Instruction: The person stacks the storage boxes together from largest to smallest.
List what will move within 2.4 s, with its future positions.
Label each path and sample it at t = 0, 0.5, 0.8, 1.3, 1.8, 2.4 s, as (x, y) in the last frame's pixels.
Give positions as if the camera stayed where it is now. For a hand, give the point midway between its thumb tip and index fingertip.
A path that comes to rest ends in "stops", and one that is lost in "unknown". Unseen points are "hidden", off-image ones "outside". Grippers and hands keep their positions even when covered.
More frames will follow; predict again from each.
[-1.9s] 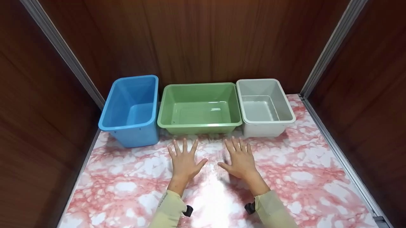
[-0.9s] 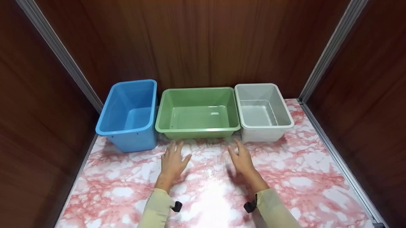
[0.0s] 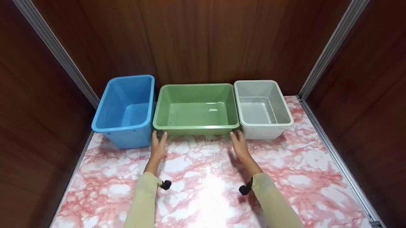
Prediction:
left hand: (164, 128) (160, 122) (162, 121) (163, 117) (166, 120) (165, 120)
right hand: (238, 128) (236, 124) (234, 122) (233, 121) (241, 115) (241, 113)

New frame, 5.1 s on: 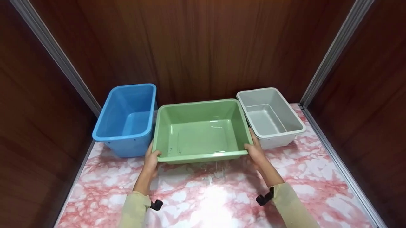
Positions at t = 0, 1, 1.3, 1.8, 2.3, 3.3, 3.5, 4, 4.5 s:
green plastic storage box: (202, 132) (204, 138) stops
left hand: (160, 144) (160, 152) (161, 154) (161, 154) (160, 153) (160, 151) (160, 151) stops
right hand: (251, 136) (254, 143) (255, 145) (254, 146) (250, 143) stops

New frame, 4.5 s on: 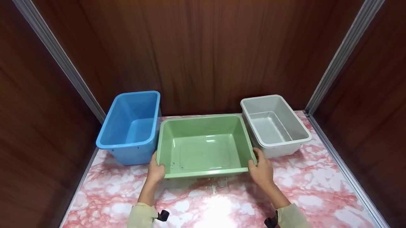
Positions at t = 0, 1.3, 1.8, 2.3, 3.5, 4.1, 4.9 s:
white plastic storage box: (274, 125) (275, 124) (276, 125) (276, 125) (276, 129) (276, 131) (276, 133)
right hand: (255, 151) (266, 143) (265, 142) (266, 143) (266, 148) (266, 150) (265, 154)

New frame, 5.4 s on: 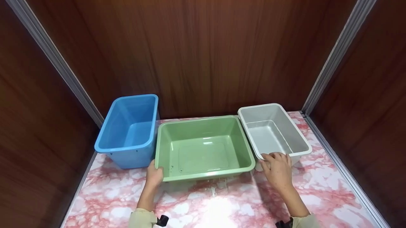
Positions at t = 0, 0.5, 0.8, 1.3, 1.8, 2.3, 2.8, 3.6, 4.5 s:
left hand: (163, 161) (162, 161) (163, 161) (162, 161) (164, 161) (163, 162) (163, 161) (162, 155) (184, 134)
right hand: (264, 156) (264, 156) (264, 157) (267, 155) (294, 152) stops

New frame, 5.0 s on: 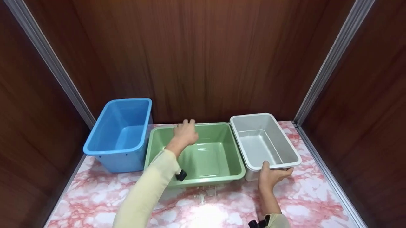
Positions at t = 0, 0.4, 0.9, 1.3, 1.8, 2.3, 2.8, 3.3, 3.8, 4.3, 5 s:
blue plastic storage box: (120, 134) (120, 134) (120, 134) (120, 134) (120, 134) (120, 134) (121, 134) (119, 135) (120, 139) (118, 143) (117, 147)
left hand: (198, 125) (210, 123) (196, 129) (180, 130) (146, 136) (136, 143) (139, 145) (141, 151) (143, 155) (141, 162) (140, 168)
right hand: (284, 163) (284, 162) (285, 163) (275, 158) (241, 164) (238, 169) (239, 176) stops

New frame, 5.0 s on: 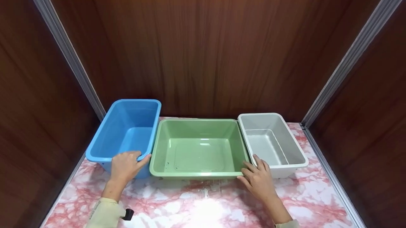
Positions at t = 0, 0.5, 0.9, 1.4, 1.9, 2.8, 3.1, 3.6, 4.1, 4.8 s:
blue plastic storage box: (126, 136) (125, 140) (124, 141) (123, 143) stops
left hand: (147, 158) (146, 161) (146, 164) (144, 166) (143, 167) (140, 168) (139, 160) (110, 161) (105, 170) (105, 170)
right hand: (244, 173) (243, 173) (244, 173) (243, 173) (243, 173) (243, 173) (243, 172) (240, 172) (229, 159) (196, 131)

